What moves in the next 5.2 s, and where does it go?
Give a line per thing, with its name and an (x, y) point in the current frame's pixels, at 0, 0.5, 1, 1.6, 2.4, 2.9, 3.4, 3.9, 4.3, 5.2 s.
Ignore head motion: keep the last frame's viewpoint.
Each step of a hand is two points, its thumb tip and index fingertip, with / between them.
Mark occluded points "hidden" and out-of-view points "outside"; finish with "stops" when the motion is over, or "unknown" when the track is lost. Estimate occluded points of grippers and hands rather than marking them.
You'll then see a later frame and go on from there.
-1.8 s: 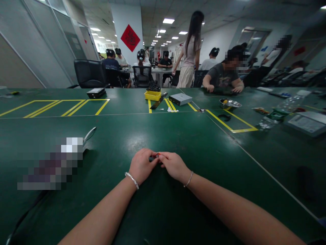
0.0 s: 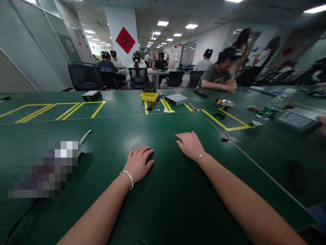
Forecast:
small dark connector with metal tip: (224, 140) hidden hidden (154, 157) (154, 157) (154, 155) (155, 154) (153, 153) (155, 155) (201, 145)
small orange cap: (227, 138) (227, 138) (227, 138) (197, 145) (170, 151) (165, 150) (160, 150) (154, 149) hidden hidden
right hand: (178, 142)/(176, 137) (224, 140)/(220, 139) (186, 140)/(185, 139) (201, 135)/(207, 132) (170, 150)/(166, 146) (165, 154)/(164, 151) (159, 153)/(158, 150) (157, 158)/(153, 148) (157, 155)/(154, 151) (227, 136)/(226, 137)

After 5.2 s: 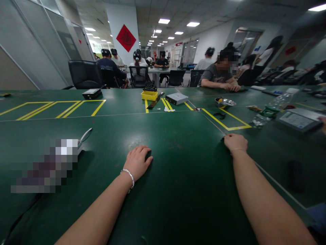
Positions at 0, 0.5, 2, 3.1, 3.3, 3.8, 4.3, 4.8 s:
small dark connector with metal tip: (203, 143) (223, 140) (153, 156) (149, 153) (149, 153) (152, 152) stops
small orange cap: hidden (224, 138) (224, 138) hidden hidden (161, 146) (161, 148) (156, 151)
right hand: (227, 135)/(226, 137) (157, 163)/(150, 154) (155, 158)/(156, 156) (199, 137)/(196, 136) (163, 146)/(163, 144) (162, 142)/(160, 148) (161, 144)/(161, 147) (156, 150)/(157, 151)

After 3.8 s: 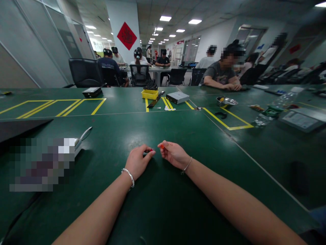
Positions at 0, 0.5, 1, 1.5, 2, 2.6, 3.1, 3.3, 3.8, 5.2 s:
small dark connector with metal tip: (152, 151) (152, 152) (152, 153) (150, 151) hidden hidden (225, 139) hidden hidden (152, 152)
small orange cap: (161, 146) (161, 148) (156, 150) (154, 149) hidden hidden (227, 137) hidden hidden hidden
right hand: (163, 141)/(160, 147) (161, 144)/(161, 147) (156, 149)/(157, 150) (155, 150)/(153, 151) (210, 130)/(210, 130) (222, 131)/(226, 131) (168, 149)/(164, 143) (215, 134)/(211, 128) (222, 136)/(219, 133) (218, 133)/(228, 133)

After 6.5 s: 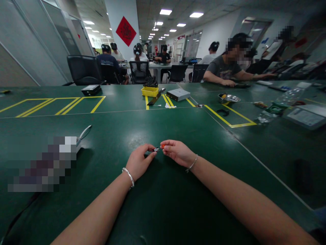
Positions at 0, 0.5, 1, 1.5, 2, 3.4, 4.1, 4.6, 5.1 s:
small dark connector with metal tip: (154, 150) (155, 150) (158, 150) (226, 134) (227, 135) hidden hidden (149, 152) (151, 150)
small orange cap: (162, 146) (157, 148) hidden hidden hidden hidden (223, 133) hidden hidden
left hand: (154, 153)/(155, 150) (155, 153)/(154, 151) (157, 156)/(155, 152) (155, 156)/(154, 150) (154, 156)/(154, 150) (154, 157)/(156, 147) (158, 159)/(156, 151) (151, 154)/(152, 152) (151, 152)/(152, 150)
right hand: (163, 149)/(163, 145) (159, 148)/(155, 146) (160, 147)/(158, 145) (226, 132)/(225, 133) (231, 134)/(230, 135) (221, 131)/(218, 130) (159, 150)/(159, 144) (212, 131)/(213, 126) (184, 138)/(181, 135)

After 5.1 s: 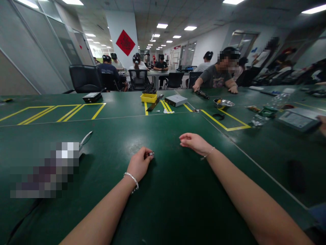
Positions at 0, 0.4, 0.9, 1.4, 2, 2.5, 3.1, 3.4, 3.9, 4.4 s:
small dark connector with metal tip: (151, 154) (153, 155) (152, 154) (154, 153) (151, 152) (152, 155) (186, 148) (199, 144) (219, 140) (219, 140)
small orange cap: hidden hidden (159, 150) (157, 151) (155, 150) hidden hidden hidden (221, 138) (221, 138)
right hand: (182, 142)/(180, 140) (161, 150)/(161, 150) (161, 152)/(159, 149) (158, 153)/(158, 150) (157, 154)/(155, 152) (155, 156)/(158, 155) (222, 136)/(222, 137) (224, 133)/(225, 132) (152, 173)/(148, 155) (154, 172)/(149, 159)

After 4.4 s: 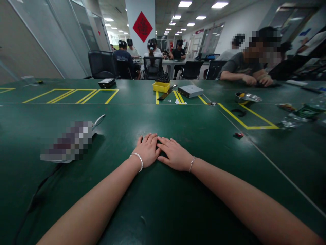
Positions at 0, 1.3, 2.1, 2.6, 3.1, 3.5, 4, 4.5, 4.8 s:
small dark connector with metal tip: (237, 136) (225, 130) (230, 129) (174, 126) (152, 134) (153, 135) (152, 134) (154, 135) (158, 133)
small orange cap: (240, 135) (240, 135) (240, 135) (240, 135) hidden hidden hidden (163, 135) (165, 135)
left hand: (161, 147)/(160, 138) (158, 153)/(161, 143) (159, 152)/(160, 143) (160, 150)/(159, 140) (156, 145)/(156, 143) (156, 146)/(156, 143) (157, 145)/(157, 143) (157, 148)/(157, 146) (160, 146)/(160, 145)
right hand: (159, 159)/(155, 146) (229, 133)/(228, 132) (235, 132)/(232, 131) (182, 136)/(181, 133) (214, 129)/(220, 126) (233, 136)/(235, 138) (226, 132)/(225, 132) (167, 142)/(167, 139) (167, 141)/(166, 139)

